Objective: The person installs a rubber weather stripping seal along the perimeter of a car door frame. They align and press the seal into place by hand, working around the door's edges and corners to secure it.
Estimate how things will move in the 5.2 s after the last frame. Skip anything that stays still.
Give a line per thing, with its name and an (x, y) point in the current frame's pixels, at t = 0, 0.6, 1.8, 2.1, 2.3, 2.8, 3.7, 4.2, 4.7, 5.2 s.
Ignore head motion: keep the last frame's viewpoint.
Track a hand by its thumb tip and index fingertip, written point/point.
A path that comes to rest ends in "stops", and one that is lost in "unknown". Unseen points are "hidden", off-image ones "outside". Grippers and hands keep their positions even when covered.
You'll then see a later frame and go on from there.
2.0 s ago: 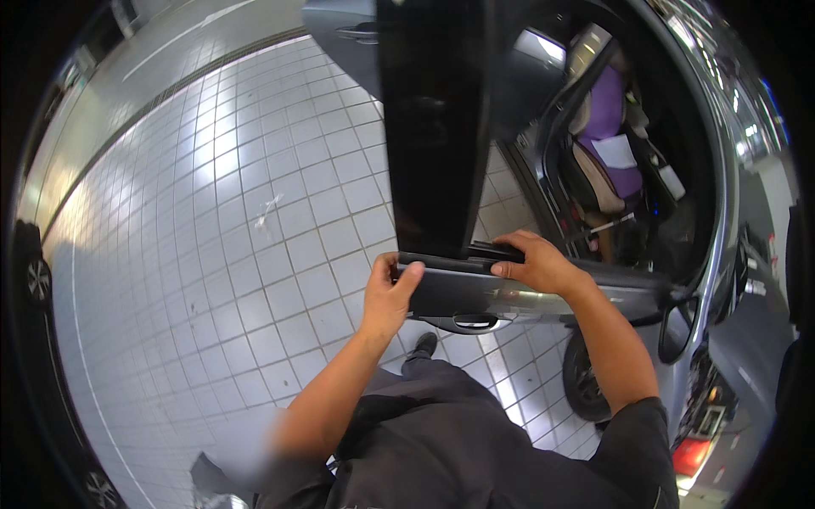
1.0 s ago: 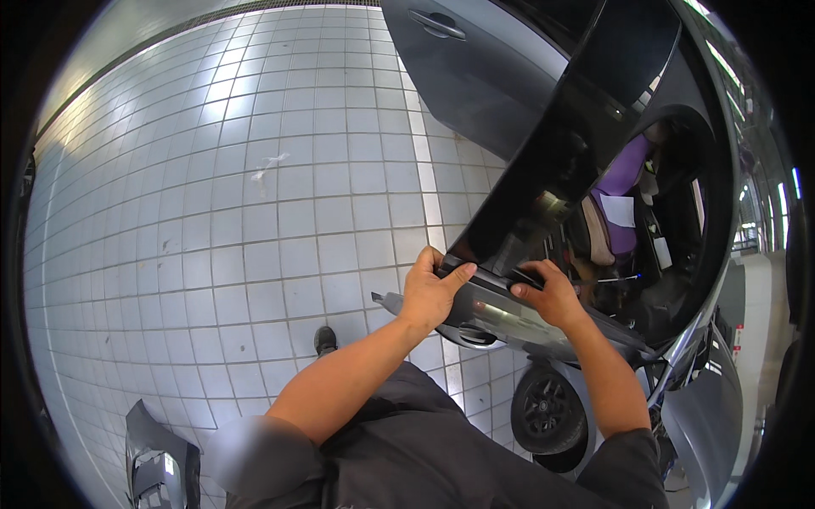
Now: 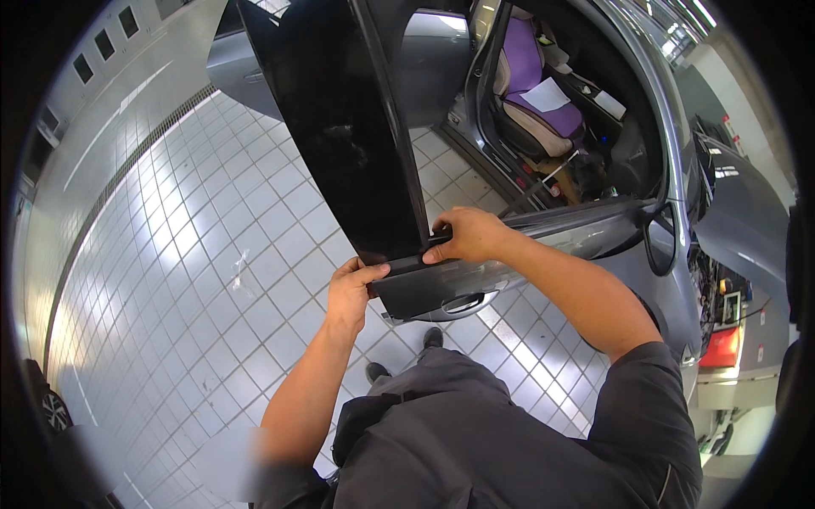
gray front car door: (509, 252) (514, 252) (572, 235) (601, 222) (601, 222) (601, 222) (597, 220) (623, 208) (623, 202) (628, 204)
left hand: (384, 265)/(379, 262) (394, 316)/(372, 273) (339, 274)/(333, 263) (323, 277)/(324, 272) (294, 295)/(296, 286) (321, 292)/(330, 274) (619, 219)/(608, 218) (653, 211)/(646, 209) stops
right hand: (429, 261)/(443, 232) (489, 287)/(489, 298) (550, 185)/(546, 190) (611, 176)/(611, 174) (599, 185)/(597, 185) (623, 192)/(622, 191) (644, 203)/(642, 198) (646, 205)/(644, 200) (677, 193)/(675, 206) (663, 194)/(661, 208)

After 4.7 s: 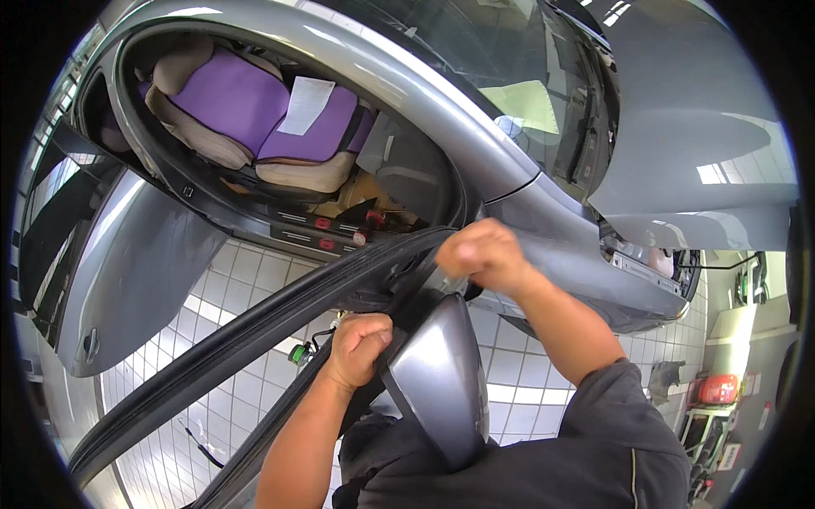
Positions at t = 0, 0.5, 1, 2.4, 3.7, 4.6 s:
gray front car door: (306, 394) (304, 408) (291, 422) (280, 464) stops
left hand: (388, 339)/(375, 346) (385, 339)/(374, 348) (397, 335)/(385, 341) outside (128, 447)/(133, 446) (154, 299)/(153, 309)
right hand: (458, 249)/(476, 271) (421, 272)/(443, 290) (433, 267)/(444, 284) (185, 467)/(185, 459) outside (201, 397)/(205, 404)

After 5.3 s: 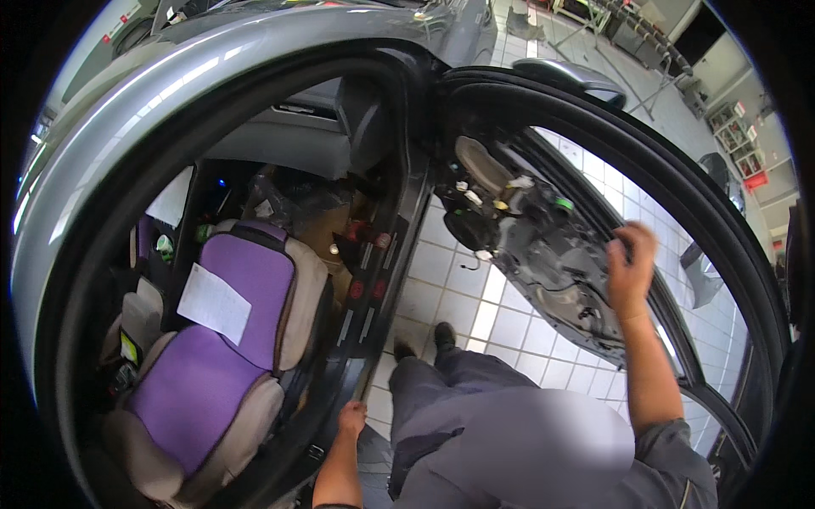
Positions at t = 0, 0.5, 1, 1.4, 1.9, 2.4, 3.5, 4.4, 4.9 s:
gray front car door: (586, 235) (575, 228) (583, 237) (574, 242) (641, 326) (660, 324) (683, 326) (607, 273) (607, 273)
black triangular trim cover: (348, 251) (348, 251) (339, 252) (369, 273) (597, 507) outside (746, 386) (736, 238) (701, 174)
left hand: (365, 405)/(366, 407) (352, 277)/(352, 280) (344, 275)/(340, 274) (373, 297)/(368, 296) (548, 487)/(549, 486) (680, 452)/(689, 442) (749, 407)/(738, 398) (623, 414)/(622, 412) (637, 365)/(631, 363)
right hand: (614, 245)/(620, 232) (631, 209)/(638, 206) (637, 209)/(642, 204) (624, 226)/(631, 219) (606, 493)/(585, 458) outside/(654, 495) (737, 372)/(728, 372) (714, 232)/(704, 246) (682, 179)/(670, 179)

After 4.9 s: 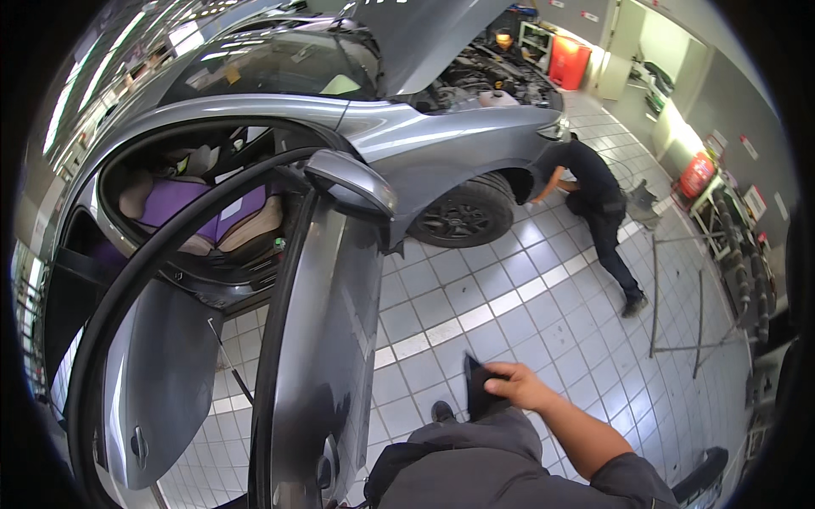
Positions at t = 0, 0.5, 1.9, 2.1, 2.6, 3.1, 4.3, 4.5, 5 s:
black triangular trim cover: (480, 387) (442, 152) (311, 184) (311, 184) (307, 190) (304, 190) (311, 187) stops
left hand: (351, 505)/(356, 502) (335, 420)/(350, 424) (308, 194)/(303, 204) (307, 195)/(301, 206) (302, 200)/(299, 215) (301, 185)/(285, 195) (303, 183)/(283, 195) (300, 186)/(277, 197) (299, 186)/(274, 198)
right hand: (485, 385)/(477, 373) (449, 152)/(446, 140) (324, 169)/(318, 156) (324, 168)/(314, 146) (322, 170)/(312, 161) (321, 172)/(307, 168) (324, 173)/(315, 162) stops

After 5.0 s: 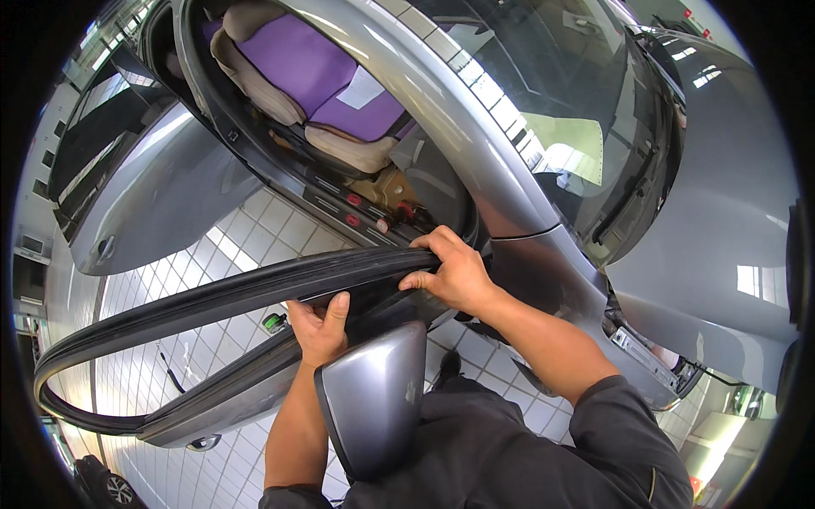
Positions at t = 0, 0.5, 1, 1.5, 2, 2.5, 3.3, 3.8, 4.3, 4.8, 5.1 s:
black triangular trim cover: (367, 298) (370, 292) (366, 291) (368, 289) (370, 291) (345, 299) (352, 291) (355, 282) (343, 289) (341, 289) (358, 283)
left hand: (344, 294)/(305, 266) (335, 289)/(303, 260) (342, 280)/(320, 256) (344, 281)/(321, 258) (355, 285)/(326, 258) (354, 296)/(331, 262) (365, 308)/(328, 260) (376, 292)/(335, 259) (373, 290)/(332, 265) (375, 288)/(334, 268) (373, 297)/(330, 264)
right hand: (402, 287)/(416, 245) (417, 285)/(424, 239) (408, 280)/(419, 243) (408, 282)/(420, 245) (408, 284)/(420, 243) (364, 300)/(365, 236) (372, 303)/(374, 231) (364, 288)/(379, 232) (350, 296)/(337, 243) (348, 291)/(333, 242) (402, 280)/(392, 236)

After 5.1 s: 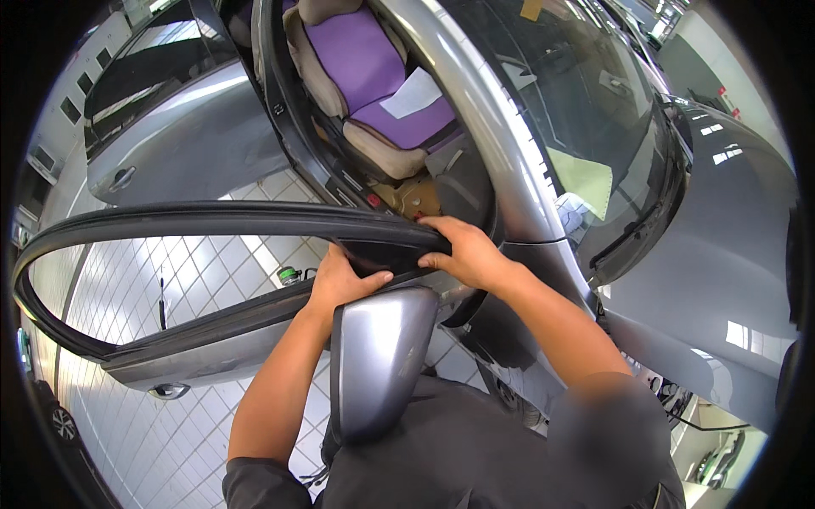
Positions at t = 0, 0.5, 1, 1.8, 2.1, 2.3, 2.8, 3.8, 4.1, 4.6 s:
black triangular trim cover: (379, 257) (377, 263) (370, 258) (423, 268) (408, 243) (414, 239) (438, 233) (383, 255) (384, 260) (355, 259)
left hand: (390, 274)/(355, 236) (393, 281)/(368, 261) (367, 280)/(338, 245) (430, 289)/(388, 266) (418, 264)/(379, 224) (420, 252)/(374, 216) (433, 253)/(383, 208) (364, 247)/(340, 217) (369, 249)/(341, 221) (352, 243)/(330, 214)
right hand: (422, 261)/(422, 221) (423, 268)/(432, 232) (424, 268)/(430, 231) (447, 278)/(459, 238) (461, 248)/(453, 219) (460, 246)/(453, 216) (466, 237)/(474, 211) (436, 259)/(449, 231) (431, 261)/(447, 238) (366, 256)/(369, 206)

